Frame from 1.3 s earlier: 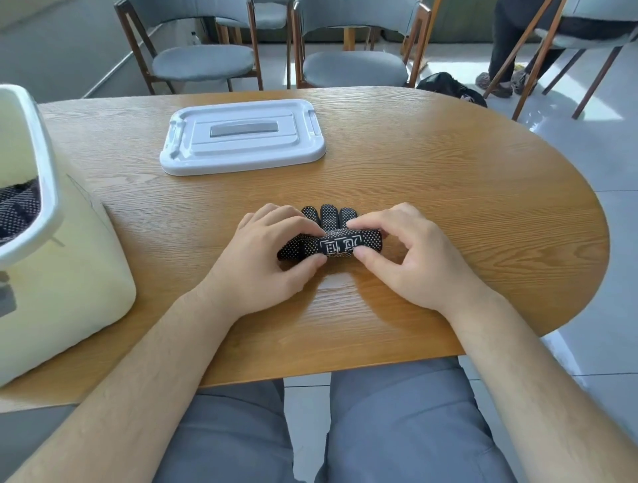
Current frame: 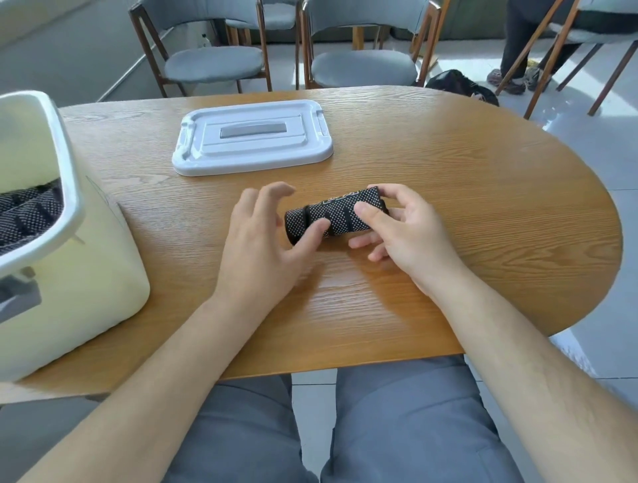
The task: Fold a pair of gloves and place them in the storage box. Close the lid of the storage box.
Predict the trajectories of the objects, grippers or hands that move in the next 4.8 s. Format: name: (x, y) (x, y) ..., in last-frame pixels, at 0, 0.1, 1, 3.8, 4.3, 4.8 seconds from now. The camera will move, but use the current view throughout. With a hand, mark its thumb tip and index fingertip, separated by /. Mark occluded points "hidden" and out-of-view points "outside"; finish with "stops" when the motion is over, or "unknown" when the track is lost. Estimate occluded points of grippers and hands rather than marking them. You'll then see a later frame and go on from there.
black dotted pair of gloves: (335, 216) (337, 211) (244, 150) hidden (53, 285) (53, 285)
white storage box lid with gray handle: (253, 135) (253, 135) (253, 135) (248, 126) (217, 50) outside
left hand: (324, 220)/(294, 190) (319, 219)/(283, 195) (231, 162)/(223, 129) unknown
right hand: (359, 202)/(368, 187) (362, 200)/(370, 188) (280, 146)/(266, 112) (303, 129)/(318, 120) (301, 65)/(312, 54) (50, 126)/outside

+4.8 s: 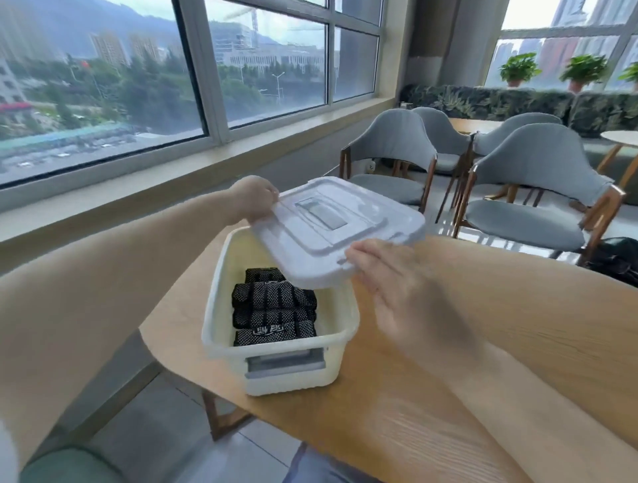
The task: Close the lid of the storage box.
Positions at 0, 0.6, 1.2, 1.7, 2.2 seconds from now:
white storage box lid with gray handle: (331, 224) (281, 276) (277, 280) stops
left hand: (268, 197)/(275, 205) (256, 220)/(266, 221) (251, 225)/(262, 227) (258, 229)/(270, 227) (261, 233)/(274, 229)
right hand: (370, 280)/(355, 249) (269, 350)/(266, 325) (264, 353)/(258, 341) (261, 390)/(261, 334) (262, 353)/(257, 335)

